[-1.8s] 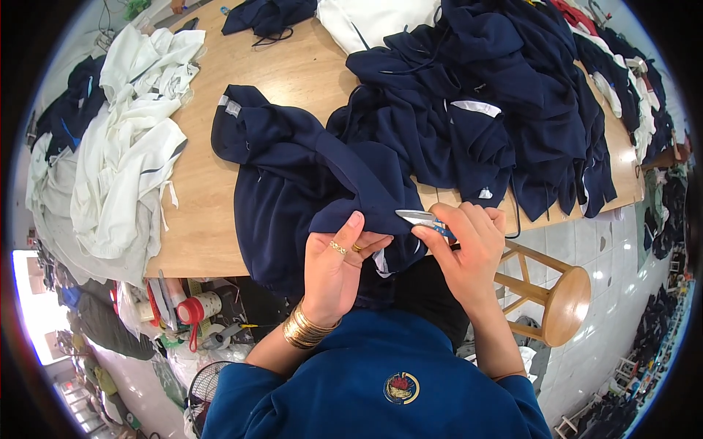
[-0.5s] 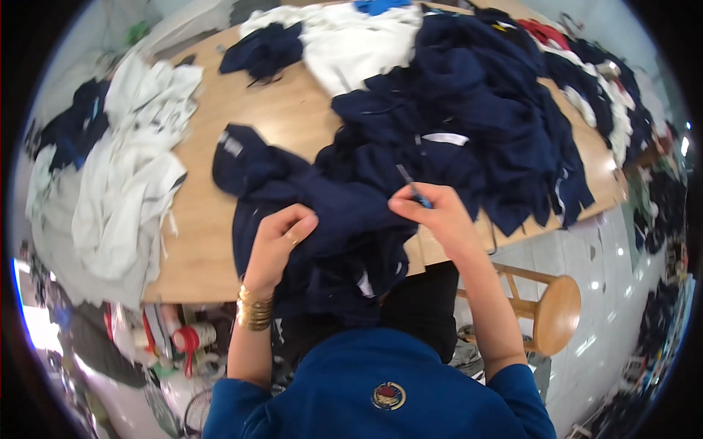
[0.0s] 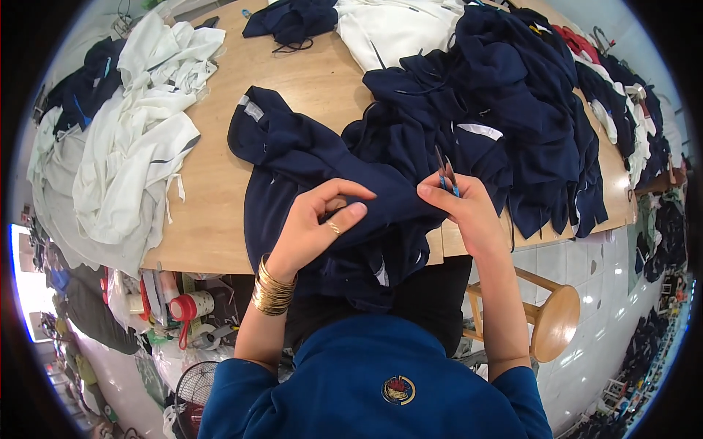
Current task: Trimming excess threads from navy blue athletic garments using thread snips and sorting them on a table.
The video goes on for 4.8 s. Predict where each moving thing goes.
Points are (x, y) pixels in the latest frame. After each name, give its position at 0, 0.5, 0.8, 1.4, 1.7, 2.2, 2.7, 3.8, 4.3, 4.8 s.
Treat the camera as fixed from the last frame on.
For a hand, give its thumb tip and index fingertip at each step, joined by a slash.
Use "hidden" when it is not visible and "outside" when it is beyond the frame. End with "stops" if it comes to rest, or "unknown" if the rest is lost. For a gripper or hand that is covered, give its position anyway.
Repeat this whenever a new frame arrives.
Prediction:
blue-handled thread snips: (445, 173) (443, 190) (452, 250) (456, 238) (453, 263) (433, 226) (428, 224) (415, 216) (407, 179) (457, 231)
navy athletic garment with white stripes: (330, 187) (327, 191) (324, 188) (327, 187) (327, 188) (326, 188) (328, 189) (329, 186) (350, 208) (344, 192)
left hand: (363, 208)/(365, 201) (380, 222)/(380, 231) (376, 213)/(384, 219) (380, 212)/(390, 215) (384, 213)/(393, 214) (384, 212)/(393, 215) (384, 210)/(394, 216) (380, 229)/(374, 221) (325, 161)/(336, 165) (310, 169)/(323, 169)
right hand: (420, 188)/(419, 192) (413, 200)/(416, 199) (422, 223)/(427, 208) (426, 229)/(430, 210) (424, 236)/(431, 216) (418, 239)/(438, 218) (418, 235)/(440, 217) (394, 225)/(398, 213) (387, 184)/(389, 157) (428, 233)/(440, 222)

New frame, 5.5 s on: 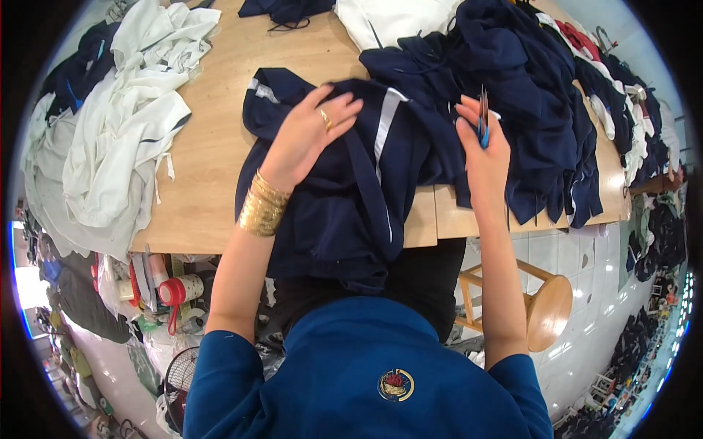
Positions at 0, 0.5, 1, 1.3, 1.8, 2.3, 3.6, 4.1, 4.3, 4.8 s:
blue-handled thread snips: (483, 121) (432, 180) (439, 188) (433, 190) (413, 195) (397, 195) (419, 137) (527, 47) hidden (599, 82)
navy athletic garment with white stripes: (335, 184) (328, 168) (333, 179) (336, 163) (330, 170) (329, 166) (339, 187) (385, 157) (387, 152) (480, 69)
left hand: (335, 106)/(331, 89) (378, 189)/(384, 173) (328, 146)/(330, 148) (339, 181)/(336, 173) (369, 189)/(367, 184) (369, 193)/(366, 187) (323, 107)/(316, 78) (350, 118)/(361, 101) (340, 116)/(354, 96) (202, 42)/(194, 45)
right hand: (461, 127)/(463, 115) (409, 185)/(411, 176) (418, 194)/(419, 185) (413, 195)/(414, 187) (405, 201)/(418, 189) (392, 200)/(405, 191) (408, 139)/(408, 128) (497, 46)/(491, 62) unknown

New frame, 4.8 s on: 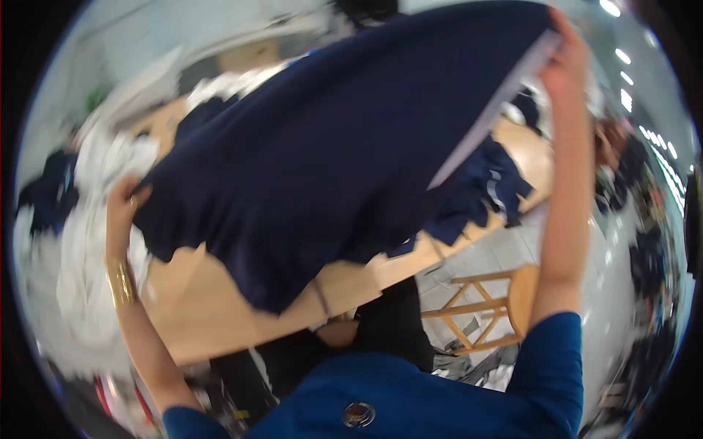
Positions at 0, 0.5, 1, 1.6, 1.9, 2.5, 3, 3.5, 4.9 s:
blue-handled thread snips: (435, 100) (442, 130) (362, 242) (368, 277) (383, 259) (392, 231) (342, 267) (332, 268) (396, 205)
navy athletic garment with white stripes: (335, 154) (312, 235) (312, 235) (312, 235) (312, 235) (321, 223) (301, 248) (292, 241) (321, 242)
left hand: (149, 189)/(144, 191) (204, 286)/(201, 279) (280, 297)/(272, 278) (202, 322)/(195, 313) (299, 327)/(298, 320) (276, 310)/(268, 294) (245, 285)/(243, 288) (227, 278)/(237, 266) (242, 266)/(237, 252)
right hand: (548, 9)/(541, 9) (428, 142)/(423, 144) (347, 256)/(343, 257) (356, 286)/(354, 287) (371, 265)/(370, 263) (379, 233)/(378, 223) (325, 271)/(330, 254) (308, 276)/(306, 248) (388, 232)/(380, 222)

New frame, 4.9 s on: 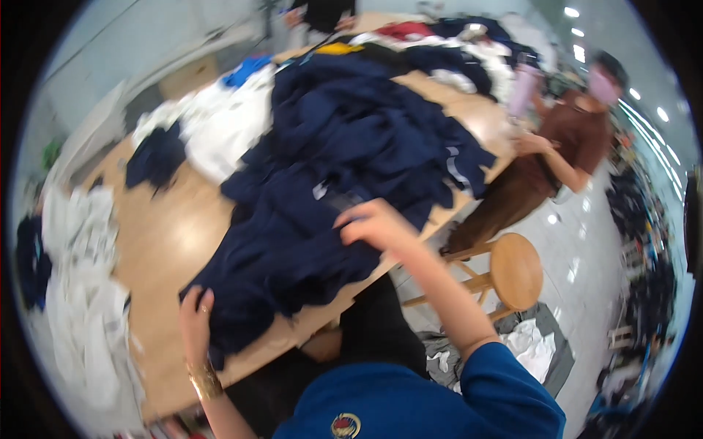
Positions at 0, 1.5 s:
blue-handled thread snips: (349, 206) (384, 226)
left hand: (212, 299)/(204, 286) (342, 267)/(341, 257)
right hand: (346, 238)/(336, 227) (376, 243)/(370, 240)

